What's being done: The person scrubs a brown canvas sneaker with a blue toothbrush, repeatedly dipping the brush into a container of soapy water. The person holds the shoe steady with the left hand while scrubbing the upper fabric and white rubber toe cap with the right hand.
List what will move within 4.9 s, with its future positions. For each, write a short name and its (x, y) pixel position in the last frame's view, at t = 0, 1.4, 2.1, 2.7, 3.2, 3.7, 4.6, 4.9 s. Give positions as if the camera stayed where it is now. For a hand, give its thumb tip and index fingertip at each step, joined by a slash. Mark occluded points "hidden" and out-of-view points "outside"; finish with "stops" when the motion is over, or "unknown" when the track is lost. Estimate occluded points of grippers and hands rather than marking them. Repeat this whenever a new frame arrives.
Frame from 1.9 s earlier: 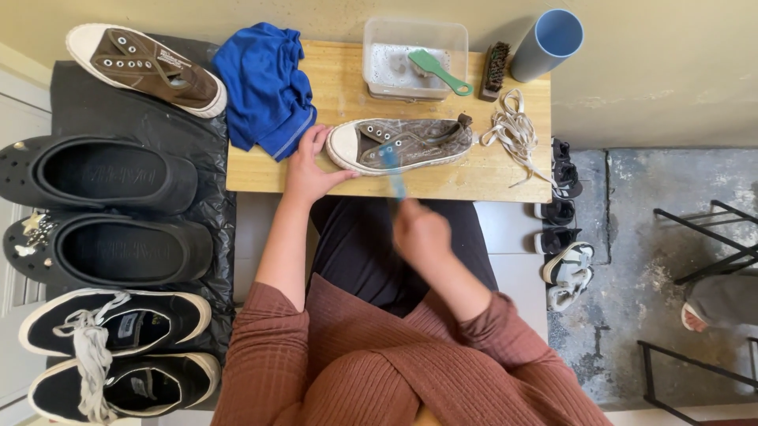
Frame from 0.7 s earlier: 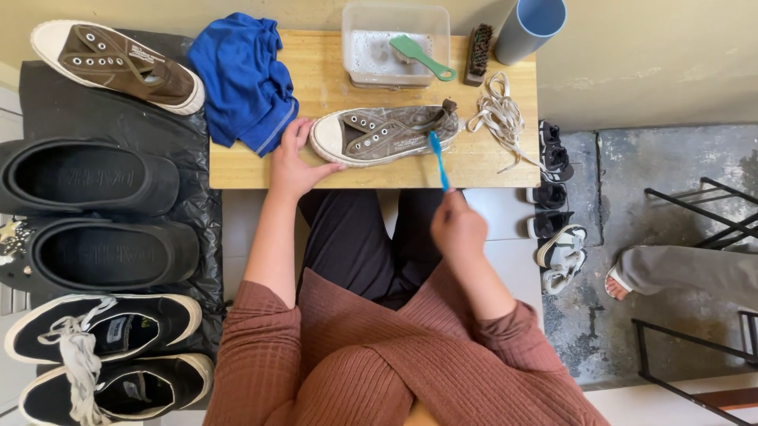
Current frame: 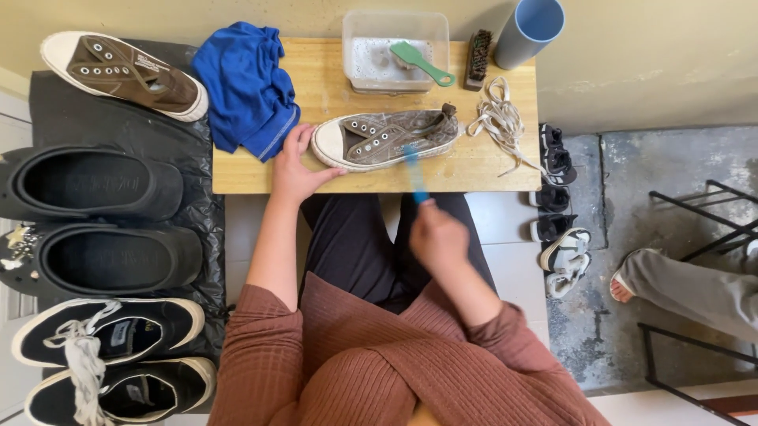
blue toothbrush: (417, 179) (412, 77) (473, 94) (457, 164) (454, 142) (462, 152) (441, 168) (409, 177)
left hand: (346, 174)/(307, 125) (340, 174)/(311, 128) (412, 147)/(406, 127) (431, 131)/(427, 120) (431, 132)/(426, 121) (431, 129)/(426, 120) (356, 170)/(321, 124) (357, 176)/(327, 119)
right hand: (421, 214)/(423, 212) (420, 100)/(425, 97) (487, 127)/(486, 130) (457, 190)/(457, 192) (454, 183)/(456, 189) (458, 187)/(458, 197) (441, 199)/(440, 208) (421, 210)/(423, 204)

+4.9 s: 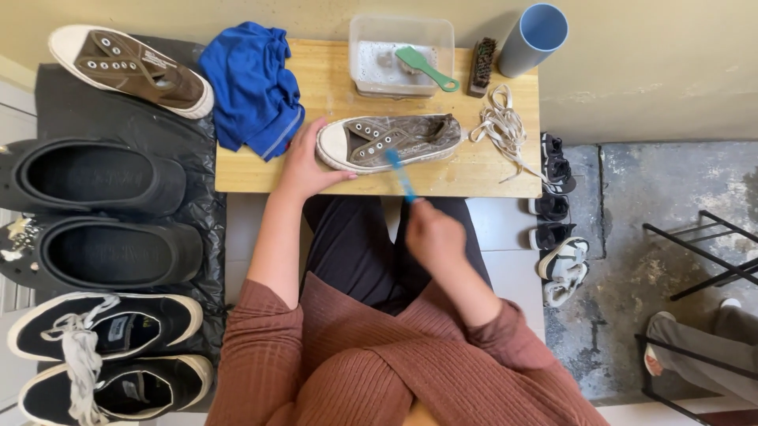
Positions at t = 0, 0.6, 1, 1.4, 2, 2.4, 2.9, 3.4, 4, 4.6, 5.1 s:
blue toothbrush: (405, 182) (490, 161) (408, 174) (374, 181) (374, 195) (395, 182) (408, 176) (406, 173) (401, 176) (443, 174) (500, 144)
left hand: (353, 179)/(325, 121) (357, 180)/(333, 133) (354, 177)/(328, 132) (351, 179)/(325, 136) (350, 174)/(328, 134) (349, 178)/(324, 135) (349, 183)/(328, 137) stops
right hand: (416, 216)/(419, 210) (493, 198)/(494, 197) (415, 207)/(419, 206) (387, 211)/(389, 219) (392, 222)/(397, 235) (406, 213)/(408, 220) (409, 213)/(413, 211) (412, 202)/(414, 200) (413, 204)/(415, 205) (444, 209)/(446, 208) (499, 185)/(500, 181)

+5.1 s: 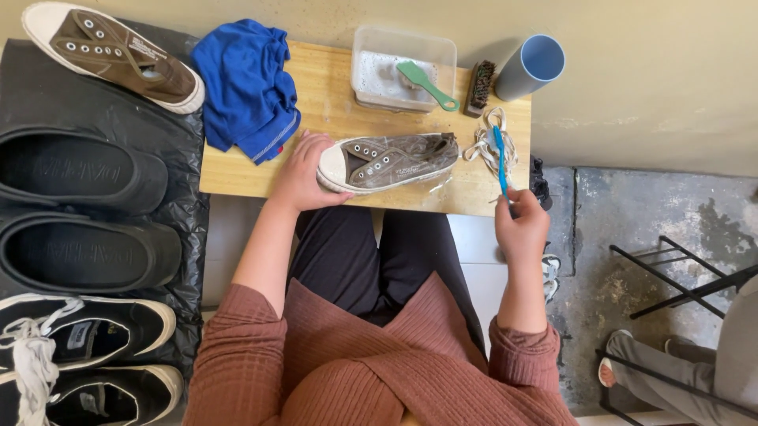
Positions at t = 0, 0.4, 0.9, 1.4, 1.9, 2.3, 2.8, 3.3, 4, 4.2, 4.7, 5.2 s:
blue toothbrush: (502, 167) (416, 108) (399, 108) (352, 172) (414, 161) (425, 167) (379, 173) (429, 163) (417, 160) (362, 170) (399, 159) (398, 152)
brown canvas sneaker: (388, 162) (386, 170) (379, 178) (387, 169) (388, 172) (389, 173) (389, 171) (388, 172) (385, 170) (388, 171) (384, 169) (382, 169)
left hand: (352, 198)/(333, 148) (355, 200)/(337, 154) (354, 206)/(331, 159) (355, 202)/(309, 149) (354, 203)/(328, 159) (353, 201)/(328, 160) (354, 200)/(329, 160) (351, 199)/(325, 159) stops
right hand: (499, 206)/(500, 202) (427, 131)/(429, 126) (412, 139)/(407, 137) (369, 202)/(372, 201) (410, 195)/(413, 194) (412, 203)/(418, 201) (392, 212)/(398, 209) (418, 203)/(426, 196) (411, 197)/(417, 195) (386, 209)/(391, 192) (404, 196)/(407, 188) (395, 192)/(398, 184)

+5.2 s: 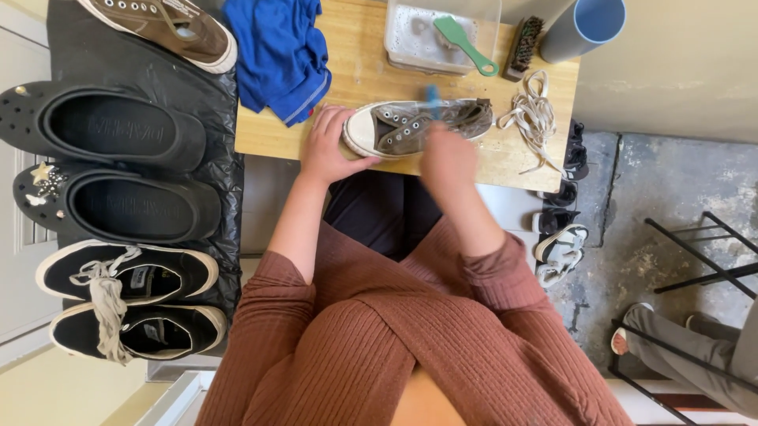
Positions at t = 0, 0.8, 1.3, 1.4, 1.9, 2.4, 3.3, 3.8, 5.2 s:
blue toothbrush: (435, 109) (405, 137) (441, 43) (441, 44) (434, 45) (415, 144) (414, 163) (441, 156) (417, 169)
right hand: (428, 153)/(432, 144) (424, 175)/(428, 163) (447, 69)/(450, 68) (450, 65)/(449, 67) (456, 67)/(448, 69) (430, 176)/(433, 178) (431, 194)/(434, 197) (436, 194)/(441, 190) (437, 199)/(437, 203)

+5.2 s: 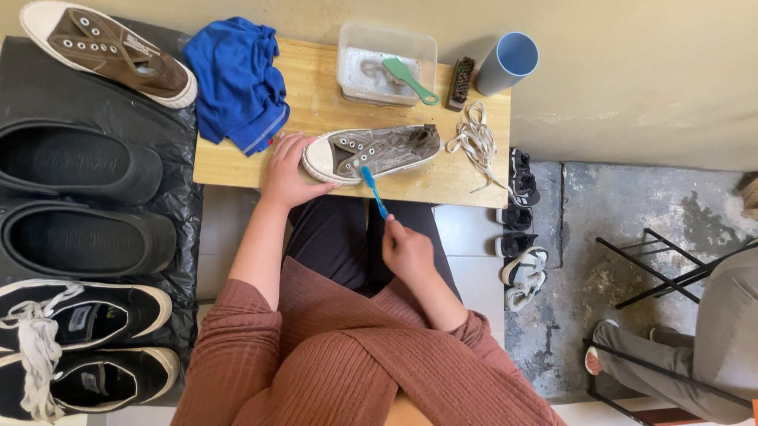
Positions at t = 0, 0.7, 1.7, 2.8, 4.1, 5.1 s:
blue toothbrush: (377, 196) (442, 170) (389, 175) (364, 179) (414, 177) (370, 155)
right hand: (397, 223)/(397, 227) (437, 199)/(436, 199) (388, 211)/(391, 208) (381, 209)/(381, 209) (419, 203)/(420, 198) (385, 189)/(387, 190)

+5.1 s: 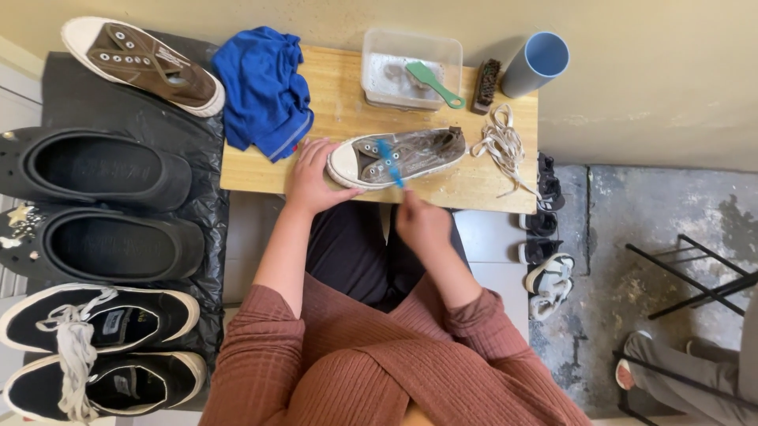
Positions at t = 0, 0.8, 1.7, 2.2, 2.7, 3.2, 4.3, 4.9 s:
blue toothbrush: (393, 168) (427, 182) (445, 184) (417, 197) (436, 187) (446, 140) (467, 175) (463, 173)
brown canvas sneaker: (397, 157) (389, 160) (392, 159) (394, 158) (393, 156) (387, 156) (382, 165) (383, 167)
left hand: (362, 192)/(339, 146) (352, 193)/(330, 148) (355, 191)/(332, 148) (356, 190)/(335, 146) (354, 191)/(333, 148) (351, 191)/(329, 146) (448, 151)/(438, 137) (430, 161)/(433, 146)
right hand: (409, 201)/(410, 202) (427, 217)/(428, 216) (441, 216)/(444, 220) (433, 222)/(436, 232) (445, 219)/(445, 221) (451, 165)/(453, 160) (468, 207)/(468, 205) (457, 203)/(457, 205)

